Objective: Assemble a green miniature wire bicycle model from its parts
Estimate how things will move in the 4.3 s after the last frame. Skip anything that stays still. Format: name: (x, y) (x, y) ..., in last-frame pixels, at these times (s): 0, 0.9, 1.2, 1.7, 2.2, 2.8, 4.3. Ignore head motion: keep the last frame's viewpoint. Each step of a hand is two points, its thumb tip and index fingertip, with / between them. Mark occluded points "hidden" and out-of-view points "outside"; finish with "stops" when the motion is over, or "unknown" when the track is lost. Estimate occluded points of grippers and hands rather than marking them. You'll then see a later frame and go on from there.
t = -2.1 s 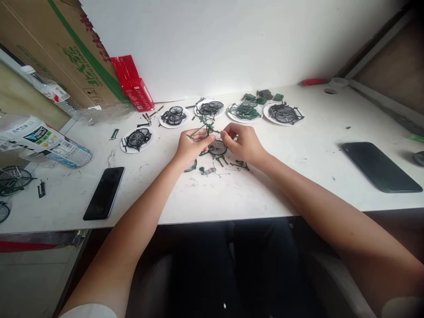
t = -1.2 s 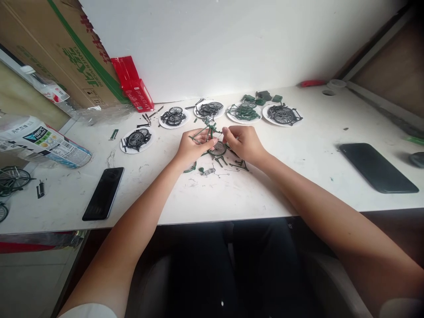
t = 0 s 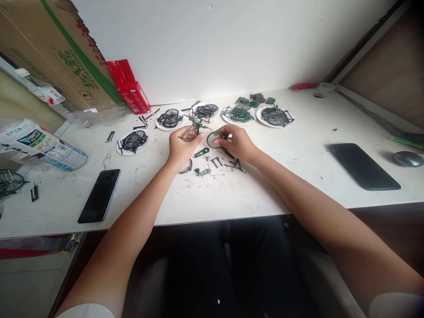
green miniature bicycle frame: (193, 132) (192, 130) (193, 130) (196, 132) (197, 132) (196, 134) (201, 138)
green miniature spoked wheel: (216, 140) (220, 122) (219, 123) (215, 128) (214, 129) (208, 132) (210, 133)
left hand: (207, 134)/(201, 130) (208, 133)/(202, 129) (209, 135)/(203, 131) (211, 137)/(206, 134) (213, 137)/(208, 134) (211, 136)/(205, 136) (213, 142)/(209, 141)
right hand: (213, 140)/(215, 136) (223, 121)/(225, 116) (224, 122)/(229, 106) (218, 127)/(222, 117) (216, 130)/(217, 122) (212, 135)/(212, 134) (214, 135)/(218, 143)

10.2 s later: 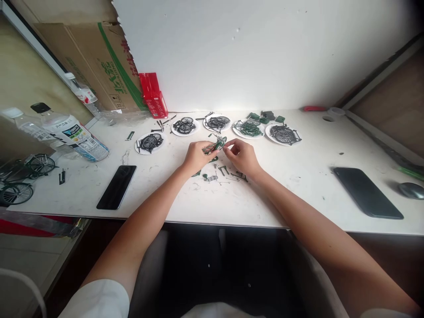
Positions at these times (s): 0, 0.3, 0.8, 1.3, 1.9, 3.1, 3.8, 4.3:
green miniature bicycle frame: (213, 148) (214, 147) (212, 144) (210, 144) (210, 149) (208, 154) (211, 157) (218, 162)
green miniature spoked wheel: (221, 143) (221, 143) (221, 142) (220, 142) (220, 146) (217, 149) (218, 153) (230, 159)
left hand: (220, 152)/(218, 150) (220, 151)/(218, 151) (220, 149)/(217, 148) (220, 149)/(216, 146) (220, 155)/(212, 155) (218, 158)/(213, 157) (217, 163)/(212, 165) (229, 170)/(222, 167)
right hand: (224, 148)/(225, 149) (224, 148)/(225, 148) (224, 146)/(225, 147) (224, 144)/(225, 147) (223, 148)/(224, 153) (219, 152)/(221, 154) (220, 158)/(222, 161) (230, 160)/(233, 169)

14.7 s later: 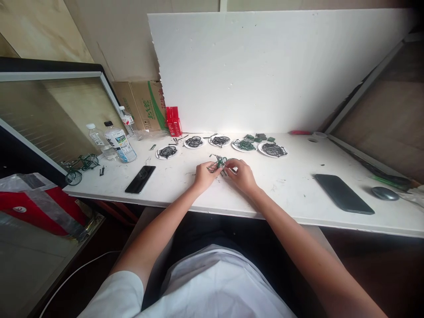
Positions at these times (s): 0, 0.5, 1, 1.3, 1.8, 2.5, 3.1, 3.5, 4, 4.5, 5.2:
right hand: (227, 168)/(225, 166) (228, 165)/(230, 172) (228, 166)/(230, 174) (227, 168)/(229, 171) stops

